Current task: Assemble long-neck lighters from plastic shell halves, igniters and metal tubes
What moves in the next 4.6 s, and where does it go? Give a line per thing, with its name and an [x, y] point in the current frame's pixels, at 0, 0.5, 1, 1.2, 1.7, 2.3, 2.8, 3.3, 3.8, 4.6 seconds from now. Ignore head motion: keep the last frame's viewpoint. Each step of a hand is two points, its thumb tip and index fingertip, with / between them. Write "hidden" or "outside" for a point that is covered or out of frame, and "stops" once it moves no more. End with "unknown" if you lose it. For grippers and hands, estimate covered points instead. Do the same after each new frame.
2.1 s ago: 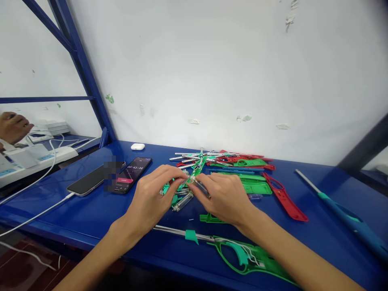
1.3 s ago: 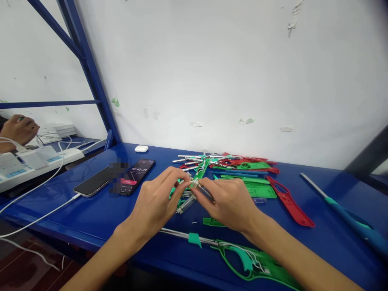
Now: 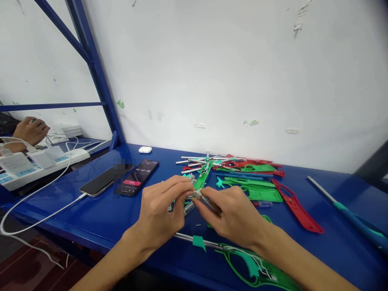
clear fuel tank with white valve: [206, 200] [292, 219] [325, 282] [325, 282] [323, 282] [321, 283] [318, 282] [300, 265] [287, 260] [286, 258]
left hand: [187, 187]/[196, 194] [201, 207]/[211, 205] [237, 228]/[261, 259] [237, 228]/[273, 264] [250, 237]/[264, 260] [248, 233]/[259, 244] [244, 231]/[263, 234] [253, 239]/[270, 242] [253, 241]/[267, 247] [252, 242]/[267, 249]
right hand: [197, 200]/[204, 210] [269, 220]/[260, 211] [310, 276]/[299, 267] [309, 275]/[296, 266] [304, 274]/[295, 267] [299, 275]/[291, 263] [298, 275]/[289, 262] [299, 263]/[277, 250] [282, 258]/[268, 245] [282, 259]/[267, 243]

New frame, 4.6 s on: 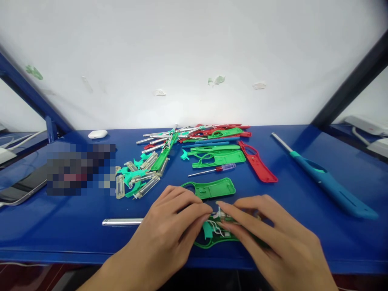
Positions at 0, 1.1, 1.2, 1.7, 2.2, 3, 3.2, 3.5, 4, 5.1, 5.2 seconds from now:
left hand: [203, 212]/[216, 215] [205, 215]/[214, 223] [205, 215]/[216, 223] [205, 216]/[214, 222] [205, 214]/[216, 219] [205, 215]/[219, 222] [204, 216]/[215, 226] [203, 212]/[214, 219] [203, 213]/[212, 225] [208, 241]/[216, 219] [209, 241]/[216, 218]
right hand: [231, 220]/[219, 208] [236, 219]/[216, 210] [236, 219]/[216, 210] [234, 219]/[216, 209] [233, 219]/[216, 210] [238, 222]/[218, 214] [243, 223]/[217, 215] [237, 220]/[217, 212] [237, 219]/[216, 213] unknown

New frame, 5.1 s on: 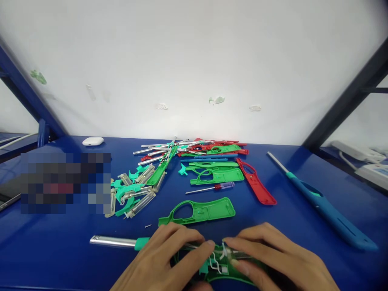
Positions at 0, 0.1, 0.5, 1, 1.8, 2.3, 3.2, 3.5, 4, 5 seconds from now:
clear fuel tank with white valve: [241, 251] [241, 252] [239, 256] [239, 262] [239, 256] [236, 262] [237, 265] [236, 266] [236, 266] [239, 256]
left hand: [208, 274]/[216, 245] [209, 273]/[217, 245] [212, 271]/[218, 250] [205, 271]/[221, 260] [178, 263]/[197, 238] [155, 243]/[170, 248] [160, 238]/[167, 253] [157, 239]/[168, 250] [137, 245]/[183, 249] [133, 249]/[194, 242]

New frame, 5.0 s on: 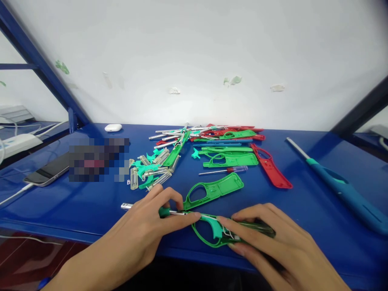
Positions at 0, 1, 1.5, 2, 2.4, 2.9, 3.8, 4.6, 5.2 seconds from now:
green plastic shell half: [218, 188] [218, 188] [218, 188] [218, 188] [218, 188] [219, 188] [241, 223] [237, 228] [238, 230]
left hand: [154, 215]/[206, 213] [155, 216]/[203, 220] [157, 215]/[203, 220] [174, 211]/[198, 203] [176, 214]/[196, 205] [178, 199]/[188, 200] [171, 211]/[196, 202] [177, 216]/[201, 216] [164, 222]/[205, 212]
right hand: [234, 239]/[213, 213] [236, 239]/[215, 219] [237, 241]/[216, 219] [237, 239]/[219, 222] [237, 239]/[219, 215] [250, 205]/[228, 190] [259, 241]/[250, 207] [254, 241]/[240, 214] [253, 240]/[242, 213]

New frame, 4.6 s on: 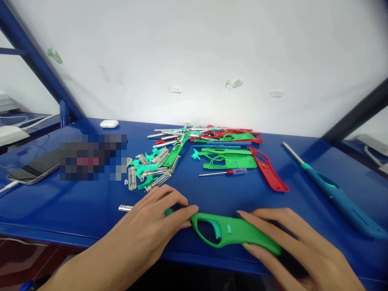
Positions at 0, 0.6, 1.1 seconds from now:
left hand: [178, 219]/[202, 218] [164, 224]/[206, 215] [166, 224]/[208, 213]
right hand: [254, 244]/[240, 216] [253, 243]/[242, 216] [257, 247]/[247, 223]

